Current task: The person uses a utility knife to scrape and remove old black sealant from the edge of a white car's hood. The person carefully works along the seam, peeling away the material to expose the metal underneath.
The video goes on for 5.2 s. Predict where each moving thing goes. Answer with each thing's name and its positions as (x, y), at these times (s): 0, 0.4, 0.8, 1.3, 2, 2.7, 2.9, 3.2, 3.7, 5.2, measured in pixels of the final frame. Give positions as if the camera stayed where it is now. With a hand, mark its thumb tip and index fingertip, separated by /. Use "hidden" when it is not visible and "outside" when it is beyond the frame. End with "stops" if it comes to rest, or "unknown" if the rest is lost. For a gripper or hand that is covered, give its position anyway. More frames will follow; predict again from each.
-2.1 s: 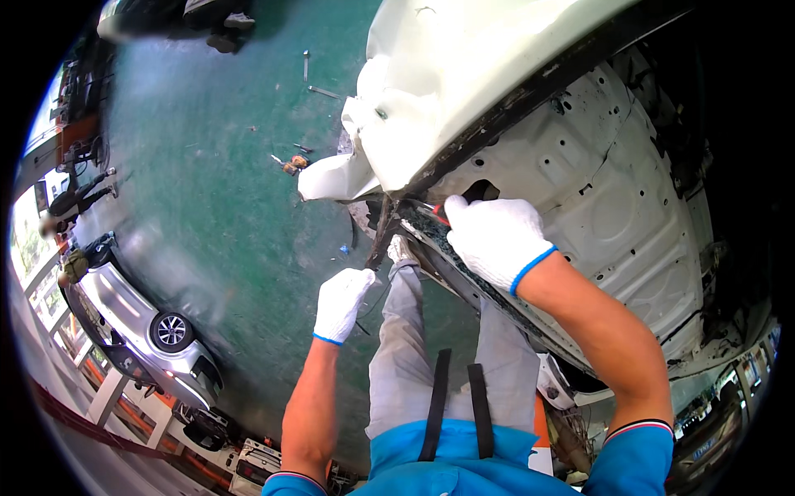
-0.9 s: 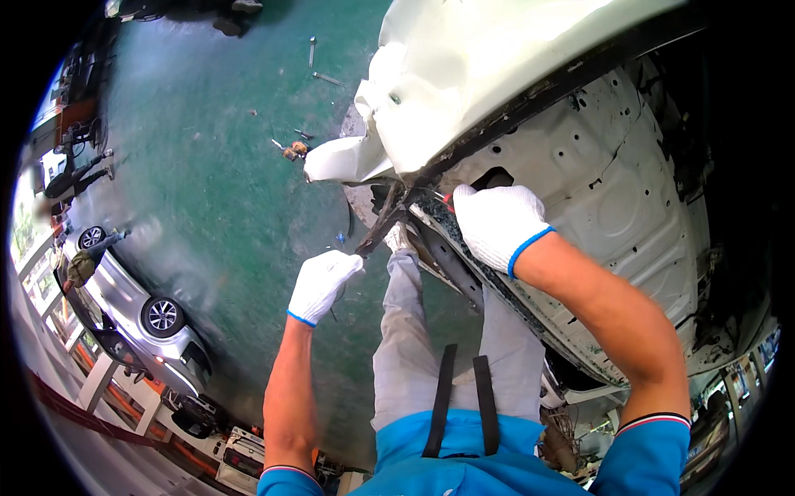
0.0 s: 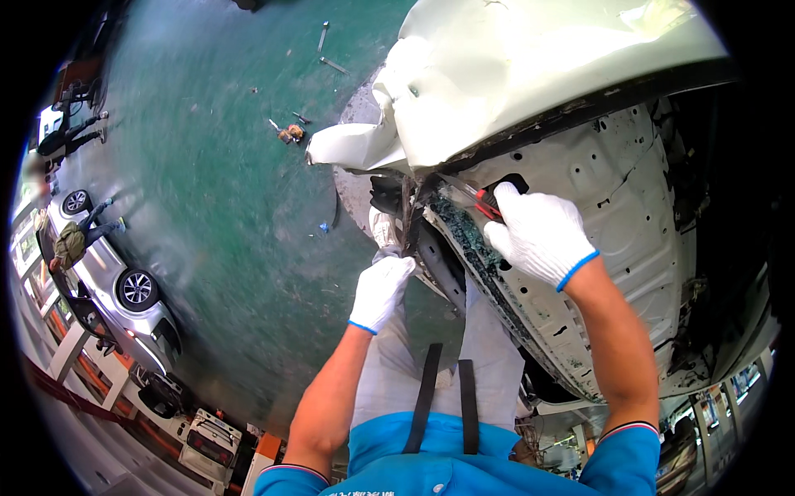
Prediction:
red and black utility knife: (484, 202) (418, 250) (418, 251) (488, 223) (464, 198) (470, 210) (477, 214) (480, 199) (470, 197) (473, 197)
black seal strip with broken glass: (411, 226) (416, 213) (418, 210) (409, 190) (413, 197) (407, 198) (413, 197) (416, 200) stops
left hand: (407, 261)/(410, 274) (414, 260)/(420, 259) (412, 196)/(415, 209) (421, 204)/(429, 223) (417, 215)/(428, 235) (409, 211)/(399, 242) (415, 213)/(421, 236) (418, 216)/(426, 241) stops
right hand: (488, 228)/(504, 214) (414, 272)/(419, 246) (411, 274)/(414, 244) (484, 246)/(496, 218) (484, 213)/(498, 205) (492, 226)/(500, 219) (496, 231)/(505, 222) (493, 220)/(508, 205) (493, 211)/(503, 204) (492, 210)/(503, 200)

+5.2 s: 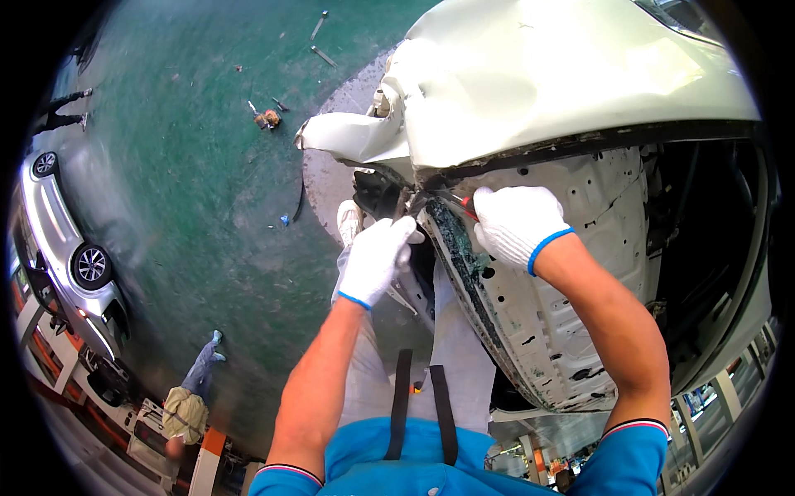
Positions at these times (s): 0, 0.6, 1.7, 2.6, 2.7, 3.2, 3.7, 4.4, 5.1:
red and black utility knife: (467, 205) (481, 216) (465, 197) (488, 229) (489, 239) (498, 251) (473, 253) (470, 255) (492, 249)
black seal strip with broken glass: (409, 206) (412, 203) (415, 205) (418, 198) (419, 200) (427, 212) (420, 215) (427, 237) (438, 224)
left hand: (406, 220)/(415, 243) (414, 219)/(423, 242) (419, 220)/(433, 241) (421, 215)/(433, 227) (421, 218)/(433, 225) (436, 233)/(444, 232) (426, 255)/(427, 247) (404, 303)/(412, 276) (437, 338)/(441, 291)
right hand: (485, 219)/(495, 212) (495, 235)/(511, 223) (485, 209)/(494, 198) (488, 248)/(509, 236) (486, 257)/(507, 244) (481, 270)/(488, 251) (456, 274)/(469, 248) (434, 266)/(453, 254) (463, 261)/(478, 245)

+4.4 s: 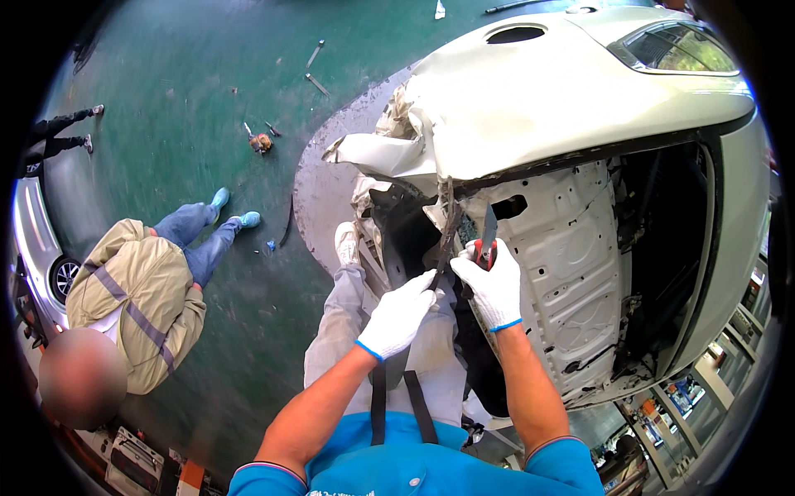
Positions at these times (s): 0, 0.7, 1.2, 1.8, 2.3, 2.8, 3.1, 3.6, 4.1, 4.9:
red and black utility knife: (486, 250) (502, 244) (509, 239) (510, 241) (509, 245) (500, 250) (495, 250) (500, 248) (505, 250) (513, 222)
black seal strip with broken glass: (447, 239) (461, 225) (465, 222) (468, 224) (469, 229) (462, 232) (461, 226) (459, 224) (466, 224) (466, 217)
left hand: (431, 296)/(433, 274) (468, 317)/(470, 275) (465, 296)/(463, 275) (456, 207)/(441, 194) (469, 187)/(454, 181) (464, 189)/(445, 179) (456, 188)/(447, 176) (446, 185)/(445, 174) (458, 213)/(447, 204) (468, 248)/(459, 230)
right hand: (457, 260)/(470, 251) (481, 254)/(490, 242) (485, 254)/(494, 240) (486, 255)/(494, 240) (488, 259)/(492, 243) (478, 267)/(484, 247) (471, 268)/(478, 249) (474, 263)/(483, 245) (483, 261)/(488, 247) (480, 229)/(491, 219)

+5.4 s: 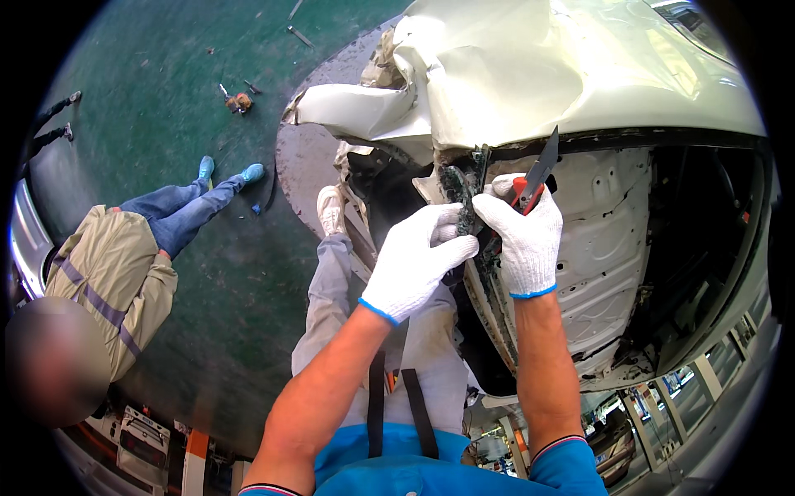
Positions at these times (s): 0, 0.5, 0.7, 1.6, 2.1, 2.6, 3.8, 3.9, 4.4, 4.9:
red and black utility knife: (528, 192) (526, 204) (528, 205) (604, 228) (592, 214) (597, 209) (543, 247) (548, 253) (543, 275) (549, 266)
black seal strip with broken glass: (471, 192) (473, 204) (471, 205) (454, 189) (434, 191) (445, 194) (464, 181) (466, 192) (476, 233) (484, 234)
left hand: (472, 244)/(462, 212) (460, 246)/(458, 217) (456, 245)/(455, 219) (461, 231)/(449, 207) (433, 223)/(437, 209) (451, 221)/(451, 209) (504, 220)/(493, 222) (503, 239)/(495, 234) (477, 356)/(483, 325) (482, 323)/(484, 306)
right hand: (483, 197)/(501, 185) (487, 203)/(505, 191) (486, 205)/(504, 193) (572, 218)/(584, 211) (566, 205)/(575, 204) (571, 201)/(578, 199) (506, 255)/(525, 253) (509, 264)/(523, 257) (514, 289)/(522, 264) (526, 286)/(523, 253)

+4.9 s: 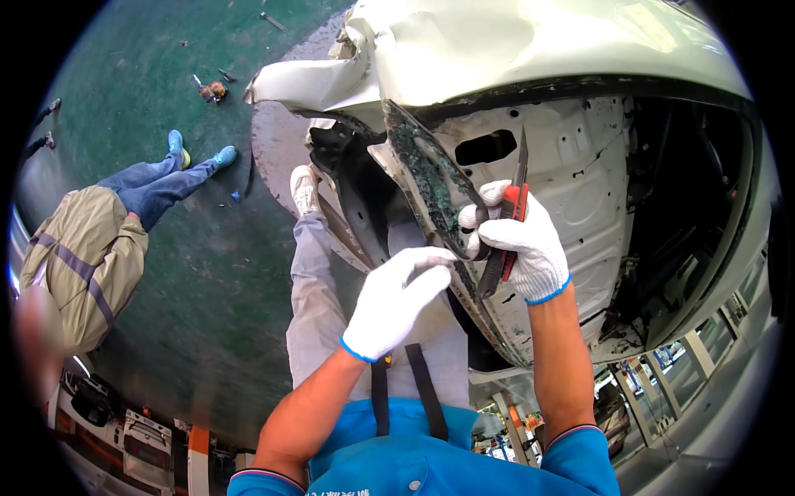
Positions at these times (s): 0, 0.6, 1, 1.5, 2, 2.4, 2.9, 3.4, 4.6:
red and black utility knife: (513, 208) (530, 199) (538, 159) (488, 125) (480, 128) (477, 132) (469, 136) (477, 135) (518, 185)
black seal strip with broken glass: (439, 177) (428, 140) (438, 138) (431, 143) (424, 159) (418, 164) (412, 164) (418, 161) (442, 163)
left hand: (444, 275)/(447, 258) (451, 159)/(464, 151) (463, 174)/(455, 169) (452, 183)/(445, 177) (396, 125)/(373, 97) (405, 114)/(393, 90) (397, 103)/(392, 91) (391, 103)/(392, 93) (408, 86)/(406, 82)
right hand: (489, 229)/(484, 197) (493, 216)/(502, 193) (507, 168)/(513, 148) (446, 145)/(456, 132) (431, 142)/(446, 126) (429, 148)/(443, 130) (424, 150)/(438, 134) (428, 145)/(444, 130) (482, 205)/(495, 184)

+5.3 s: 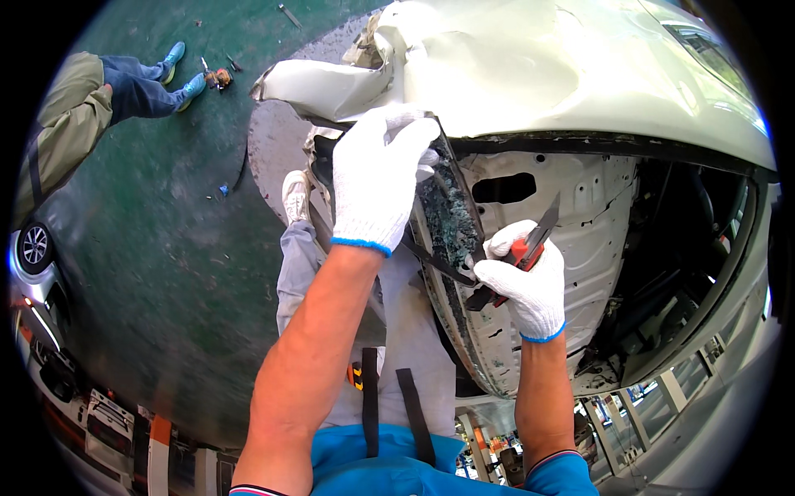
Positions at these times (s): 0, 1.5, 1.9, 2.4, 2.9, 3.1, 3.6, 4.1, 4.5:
red and black utility knife: (524, 253) (498, 235) (492, 234) (511, 207) (509, 158) (520, 167) (518, 171) (499, 182) (500, 183)
black seal strip with broken glass: (452, 205) (406, 171) (401, 181) (417, 177) (444, 184) (440, 200) (445, 204) (444, 195) (442, 192)
left hand: (429, 124)/(424, 116) (408, 196)/(416, 215) (400, 209)/(417, 220) (428, 227)/(413, 193) (444, 239)/(427, 186) (421, 239)/(409, 191) (436, 250)/(422, 194) (435, 241)/(431, 200) (429, 237)/(427, 199)
right hand: (478, 269)/(495, 248) (484, 255)/(493, 212) (481, 254)/(492, 194) (474, 227)/(489, 199) (456, 167)/(480, 156) (469, 163)/(494, 155) (469, 171)/(491, 159) (454, 196)/(472, 180) (455, 195)/(472, 181)

